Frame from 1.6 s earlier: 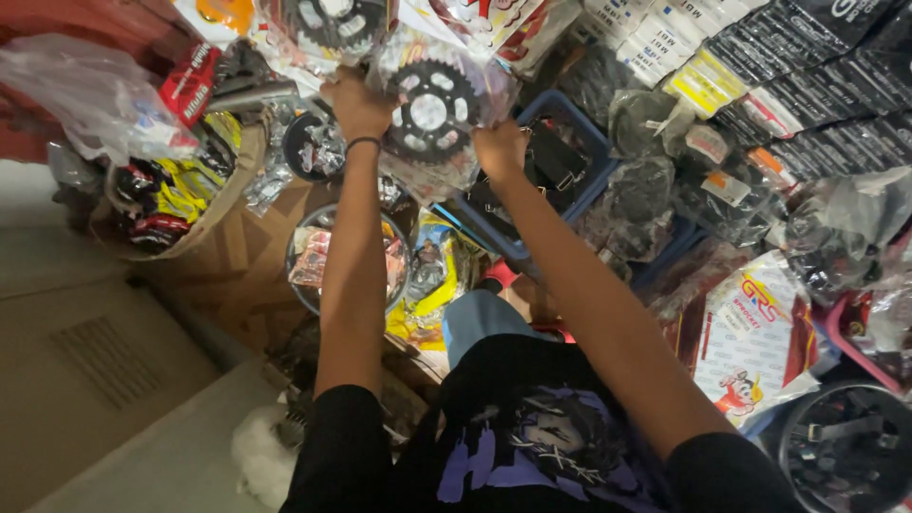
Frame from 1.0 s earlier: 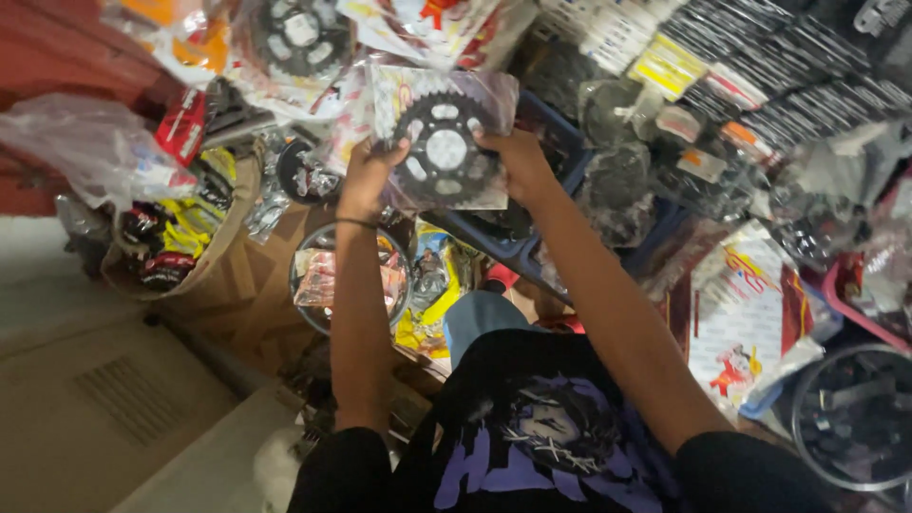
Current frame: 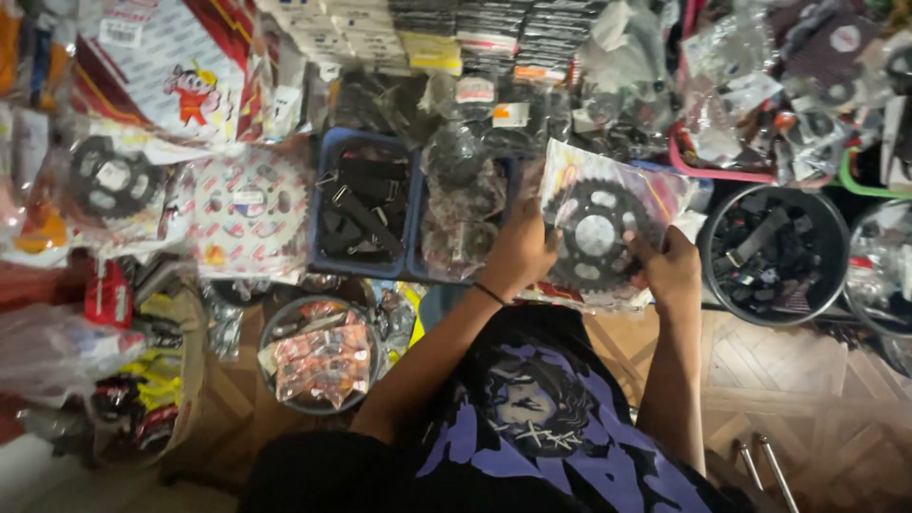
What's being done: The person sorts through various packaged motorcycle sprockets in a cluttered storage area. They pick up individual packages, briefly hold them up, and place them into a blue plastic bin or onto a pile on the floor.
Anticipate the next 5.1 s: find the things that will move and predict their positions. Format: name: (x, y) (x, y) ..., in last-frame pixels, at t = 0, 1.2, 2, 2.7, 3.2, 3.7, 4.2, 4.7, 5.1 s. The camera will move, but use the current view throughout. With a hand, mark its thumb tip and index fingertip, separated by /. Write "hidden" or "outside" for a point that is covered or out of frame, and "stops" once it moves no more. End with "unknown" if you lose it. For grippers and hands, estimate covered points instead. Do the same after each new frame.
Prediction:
silver sprocket in clear red-printed bag: (249, 208) (234, 216) (246, 218) (339, 196) (437, 186) (447, 203) stops
white and blue MBI packet with yellow dots: hidden hidden (217, 195) (217, 195) (217, 195) (217, 195) (260, 214) (267, 214) (239, 196)
left hand: (560, 233)/(544, 191) (215, 237)/(153, 241) (222, 227)/(174, 229) (292, 216)/(285, 216) (393, 197)/(385, 183) (247, 218)/(247, 222) (210, 225)/(182, 224) (230, 213)/(194, 199) (197, 247)/(173, 218)
right hand: (629, 238)/(648, 238) (258, 200)/(281, 181) (253, 217)/(267, 206) (366, 180)/(387, 173) (434, 191)/(444, 182) (332, 195)/(338, 178) (255, 204)/(273, 195) (267, 214)/(281, 201) (263, 177)/(248, 196)

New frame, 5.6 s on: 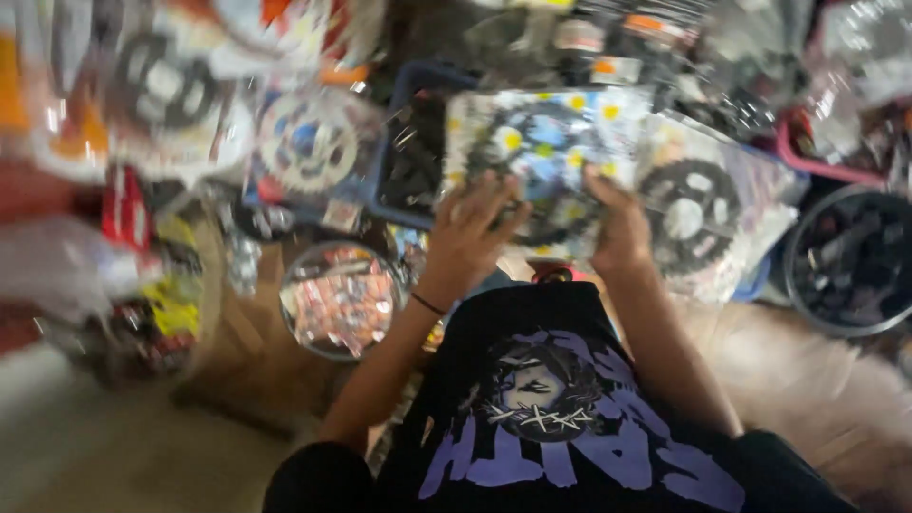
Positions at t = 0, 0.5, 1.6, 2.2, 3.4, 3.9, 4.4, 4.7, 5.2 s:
white and blue MBI packet with yellow dots: (542, 165) (683, 207) (647, 204) stops
silver sprocket in clear bag with white label: (306, 141) (306, 141) (290, 162) (290, 175) (276, 171) (260, 169) (257, 176) (254, 183) (351, 162)
left hand: (505, 224)/(532, 206) (642, 262)/(654, 243) (276, 224)/(261, 234) (276, 227)/(281, 228) (278, 217)/(291, 218) (270, 230)/(268, 221) (265, 223)/(274, 223) (263, 227)/(277, 225) (349, 219)/(347, 196)
right hand: (577, 197)/(574, 173) (722, 224)/(742, 243) (313, 159)/(303, 111) (317, 165)/(318, 143) (274, 151)/(291, 132) (277, 146)/(274, 102) (271, 156)/(287, 140) (271, 162)/(276, 129) (372, 130)/(394, 118)

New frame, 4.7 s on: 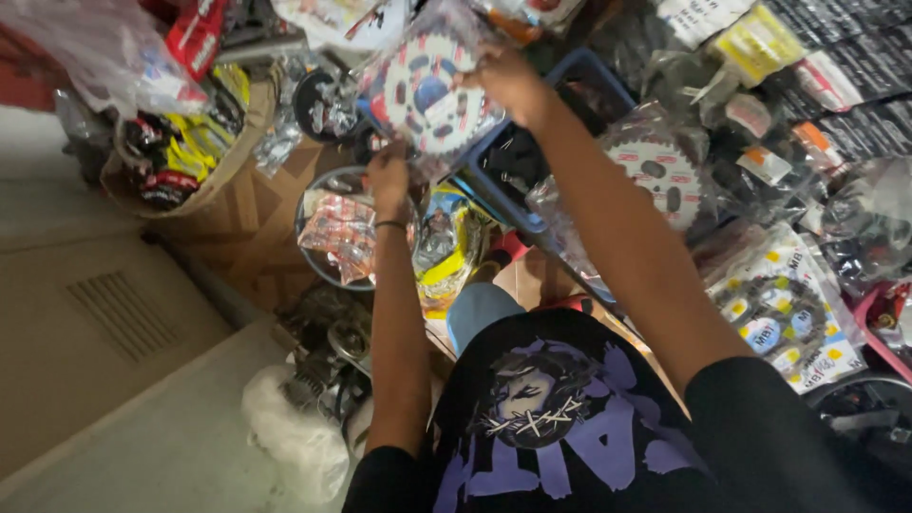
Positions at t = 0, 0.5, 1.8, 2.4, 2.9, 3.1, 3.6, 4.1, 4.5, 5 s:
silver sprocket in clear bag with white label: (432, 94) (593, 149) (645, 243) (645, 243) (645, 243) (645, 243) hidden hidden hidden hidden
blue sprocket packet: (419, 100) (419, 100) (452, 85) (474, 98) (465, 107) (458, 116) (622, 148) (648, 170) (649, 191) (667, 212)
left hand: (399, 139)/(407, 142) (512, 189)/(524, 166) (499, 151)/(493, 143) (444, 155)/(400, 145) (444, 156)/(430, 152) (442, 168)/(435, 163) (623, 216)/(588, 236) (678, 240)/(667, 238) (665, 250)/(653, 264) (472, 140)/(459, 126)
right hand: (459, 82)/(475, 48) (604, 120)/(622, 117) (577, 100)/(595, 89) (499, 87)/(522, 50) (494, 95)/(496, 69) (500, 99)/(500, 72) (719, 145)/(724, 112) (762, 177)/(777, 141) (777, 156)/(796, 127) (613, 97)/(621, 85)

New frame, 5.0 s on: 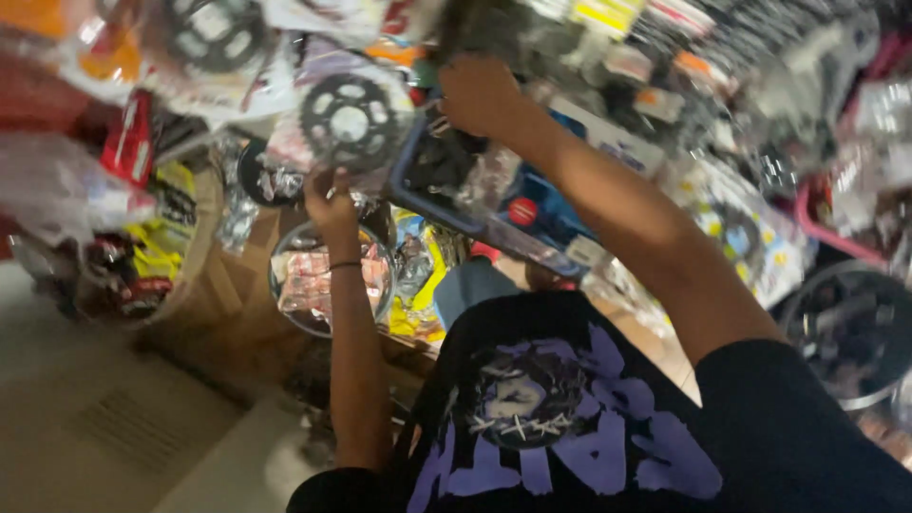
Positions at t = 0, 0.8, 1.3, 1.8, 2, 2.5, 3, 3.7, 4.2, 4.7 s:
dark grey sprocket in clear pinkish packet: (349, 123) (323, 149) (368, 190) (545, 155) (573, 152) (564, 176) stops
black, yellow and red MBI sprocket packet: hidden hidden (336, 90) (336, 90) (336, 90) (336, 90) (338, 127) (345, 126) (323, 124) (409, 143)
left hand: (346, 172)/(331, 164) (316, 185)/(306, 187) (369, 247)/(378, 239) (523, 207)/(520, 213) (545, 202)/(548, 203) (480, 195)/(479, 203) (325, 179)/(308, 190) (334, 181)/(332, 184) (304, 177)/(310, 178) (373, 184)/(364, 180)
right hand: (449, 98)/(454, 86) (346, 119)/(350, 117) (379, 143)/(388, 129) (573, 116)/(579, 91) (608, 116)/(606, 87) (574, 84)/(581, 60) (387, 112)/(378, 98) (373, 103)/(372, 95) (351, 125)/(348, 117) (441, 130)/(451, 107)

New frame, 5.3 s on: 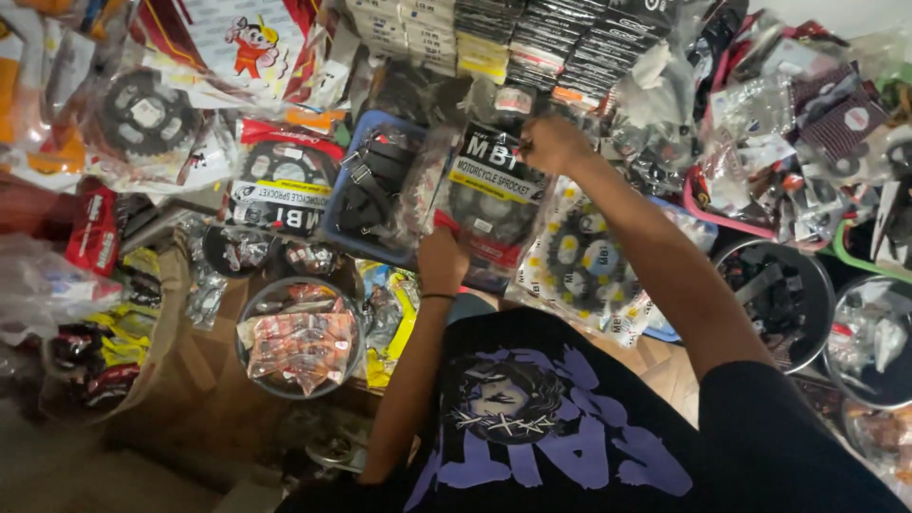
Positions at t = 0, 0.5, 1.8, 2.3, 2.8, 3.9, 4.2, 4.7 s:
black, yellow and red MBI sprocket packet: (492, 192) (460, 261) (460, 261) (460, 261) hidden hidden hidden hidden
black, yellow and red MBI sprocket packet: (284, 180) (284, 180) (263, 254) (315, 276) (484, 230) (464, 277) stops
white and red GRS sprocket packet: hidden hidden hidden (274, 226) (274, 226) (308, 230) (310, 235) (296, 239)
left hand: (467, 230)/(454, 249) (325, 270)/(326, 278) (265, 291)/(274, 293) (302, 310)/(310, 310) (454, 254)/(445, 256) (312, 284)/(307, 288) (312, 287)/(309, 290) (298, 289)/(294, 292)
right hand: (520, 160)/(533, 157) (388, 188)/(399, 179) (279, 254)/(265, 241) (323, 249)/(328, 239) (511, 195)/(521, 174) (349, 203)/(358, 184) (344, 200)/(349, 180) (335, 202)/(339, 193)

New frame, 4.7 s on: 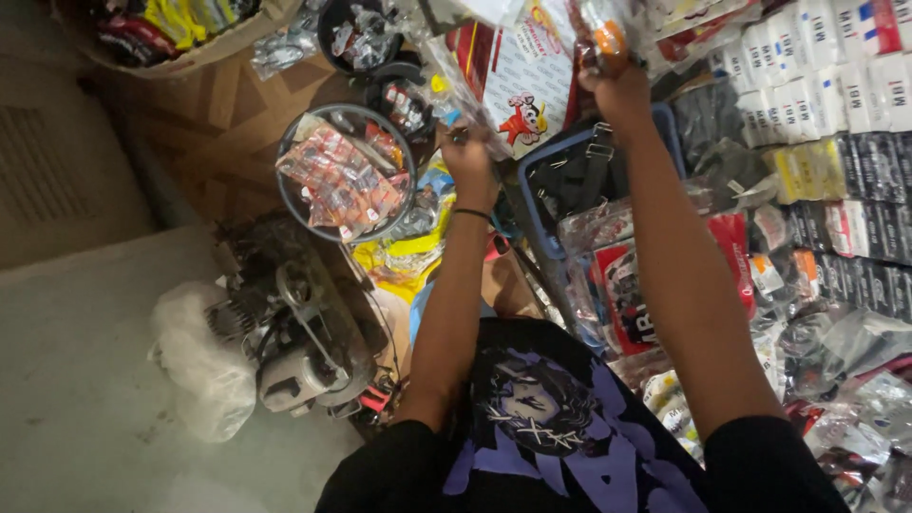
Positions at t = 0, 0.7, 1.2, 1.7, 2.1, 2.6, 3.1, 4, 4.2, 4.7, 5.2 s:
white and red GRS sprocket packet: (522, 74) (502, 93) (488, 167) (693, 230) (697, 247) (704, 278) stops
stack of large red and white GRS mascot packets: (691, 20) (691, 20) hidden hidden hidden hidden (624, 5) outside outside outside outside
left hand: (479, 122)/(471, 121) (487, 120)/(476, 110) (438, 213)/(434, 200) (615, 278)/(618, 266) (632, 283)/(614, 286) (580, 167)/(591, 166) outside outside outside outside outside
right hand: (585, 75)/(590, 68) (559, 92)/(575, 79) (550, 148)/(537, 123) (720, 200)/(752, 174) (736, 221)/(764, 196) (707, 251)/(753, 209) (654, 276)/(738, 226) (645, 280)/(734, 233) (642, 282)/(728, 233) (645, 280)/(734, 234) (645, 219)/(728, 185)

